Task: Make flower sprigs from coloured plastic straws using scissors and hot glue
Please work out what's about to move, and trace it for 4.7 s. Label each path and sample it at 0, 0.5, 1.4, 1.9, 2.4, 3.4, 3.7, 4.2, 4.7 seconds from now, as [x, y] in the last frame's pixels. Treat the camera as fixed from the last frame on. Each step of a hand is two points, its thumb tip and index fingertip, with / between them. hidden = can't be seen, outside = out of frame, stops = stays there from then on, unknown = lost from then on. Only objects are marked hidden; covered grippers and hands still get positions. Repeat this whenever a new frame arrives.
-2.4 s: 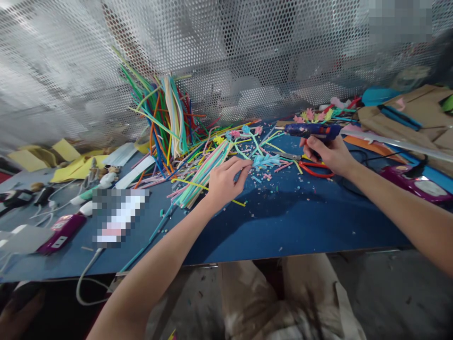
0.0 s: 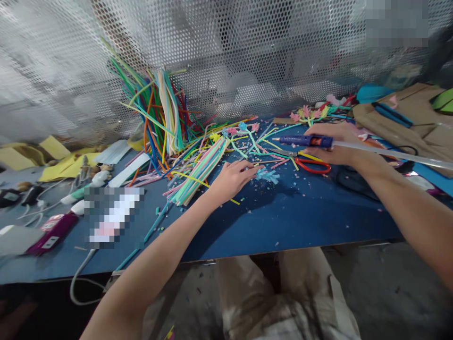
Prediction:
dark blue hot glue gun: [314, 142] [310, 156] [302, 160] [302, 160] [321, 135] [310, 143] stops
light blue straw flower sprig: [268, 177] [266, 174] [267, 174] [266, 174] [261, 166] [248, 152] [247, 152] [256, 158] [264, 164]
left hand: [254, 177]/[263, 168] [255, 175]/[255, 171] [257, 176]/[256, 173] [257, 176]/[256, 173] [251, 169]/[250, 165] [237, 158]/[236, 154] [238, 158]/[237, 154] [244, 163]/[245, 158] [251, 169]/[252, 165]
right hand: [303, 152]/[306, 144] [305, 169]/[311, 165] [296, 172]/[308, 168] [296, 172]/[305, 168] [307, 145]/[313, 153] [263, 193]/[252, 184] [273, 178]/[264, 178] [288, 158]/[282, 159] [281, 164]/[281, 156]

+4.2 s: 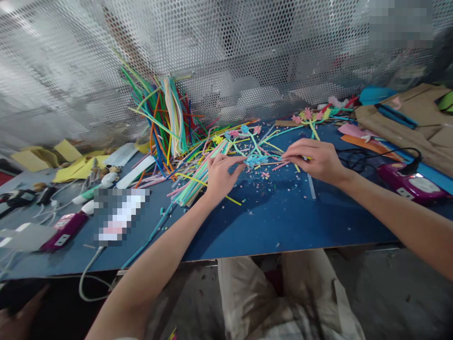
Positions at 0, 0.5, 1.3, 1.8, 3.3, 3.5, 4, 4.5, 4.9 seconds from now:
light blue straw flower sprig: [257, 160] [265, 166] [266, 169] [266, 169] [265, 168] [265, 167] [263, 166] [260, 163] [259, 161]
left hand: [245, 165]/[246, 160] [252, 170]/[253, 167] [254, 173]/[256, 167] [254, 173]/[255, 167] [253, 171]/[253, 167] [254, 172]/[253, 167] [251, 170]/[251, 166] [248, 168]/[249, 164] [247, 167]/[248, 164]
right hand: [287, 159]/[282, 161] [281, 166]/[282, 158] [275, 173]/[284, 167] [275, 175]/[278, 165] [279, 167]/[277, 163] [278, 168]/[277, 163] [293, 149]/[293, 149] [314, 155]/[309, 150] [313, 168]/[308, 160]

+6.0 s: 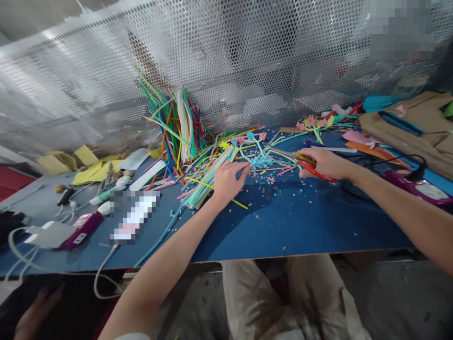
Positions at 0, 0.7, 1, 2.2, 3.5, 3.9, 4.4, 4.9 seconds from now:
light blue straw flower sprig: [262, 161] [263, 164] [263, 164] [263, 165] [277, 179] stops
red and yellow scissors: [300, 161] [296, 168] [296, 168] [294, 164] [310, 163] stops
left hand: [250, 168]/[251, 166] [251, 169]/[252, 167] [252, 169]/[252, 167] [252, 170]/[253, 168] [265, 183]/[265, 181] [264, 179]/[264, 179] stops
right hand: [297, 175]/[299, 165] [292, 181]/[297, 173] [292, 180]/[298, 174] [297, 169]/[300, 158] [273, 189]/[262, 174] [274, 184]/[267, 175] stops

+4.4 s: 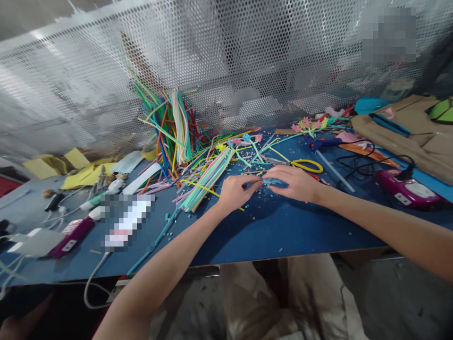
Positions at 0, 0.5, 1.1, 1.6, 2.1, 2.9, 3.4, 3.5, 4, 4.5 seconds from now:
light blue straw flower sprig: [275, 181] [275, 180] [270, 174] [269, 174] [267, 175] [268, 176] [267, 173] [265, 168] [256, 159] [269, 149]
left hand: [261, 184]/[262, 183] [261, 183]/[264, 180] [257, 178]/[259, 176] [258, 179]/[259, 175] [256, 177]/[256, 176] [255, 179]/[256, 177] [254, 177]/[254, 175] [251, 175]/[252, 172] [240, 165]/[242, 163] [251, 155]/[254, 152]
right hand: [271, 187]/[262, 180] [269, 186]/[263, 178] [273, 181]/[270, 168] [270, 181]/[268, 172] [275, 180]/[272, 158] [281, 177]/[277, 171] [284, 167]/[283, 168] [287, 162]/[287, 163] [304, 152]/[309, 159] [292, 136]/[291, 140]

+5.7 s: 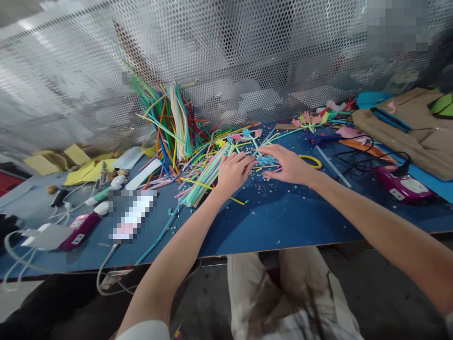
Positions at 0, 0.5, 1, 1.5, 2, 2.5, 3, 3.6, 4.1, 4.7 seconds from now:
right hand: [265, 174]/[255, 151] [264, 171]/[253, 157] [265, 169]/[256, 160] [269, 170]/[261, 159] [279, 154]/[270, 155] [277, 159]/[271, 159] [274, 164]/[267, 159] [272, 164]/[269, 155] [267, 160]/[268, 156] [268, 162]/[265, 160]

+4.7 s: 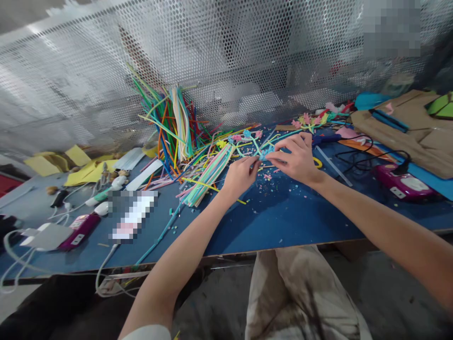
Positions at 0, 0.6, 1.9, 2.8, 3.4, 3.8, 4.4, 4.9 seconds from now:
light blue straw flower sprig: [267, 152] [267, 148] [274, 198] stops
long light blue straw: hidden hidden hidden hidden [207, 134] [246, 146] [277, 117] [266, 150]
left hand: [260, 163]/[260, 160] [259, 160]/[258, 157] [258, 172]/[256, 175] [221, 164]/[217, 166] [211, 149]/[208, 149] [242, 157]/[244, 155] [237, 158]/[237, 157] [257, 166]/[265, 154]
right hand: [270, 160]/[266, 159] [270, 160]/[268, 159] [289, 142]/[290, 152] [283, 147]/[285, 156] [282, 148]/[285, 157] [277, 154]/[271, 140] [317, 119]/[309, 125] [270, 160]/[267, 166]

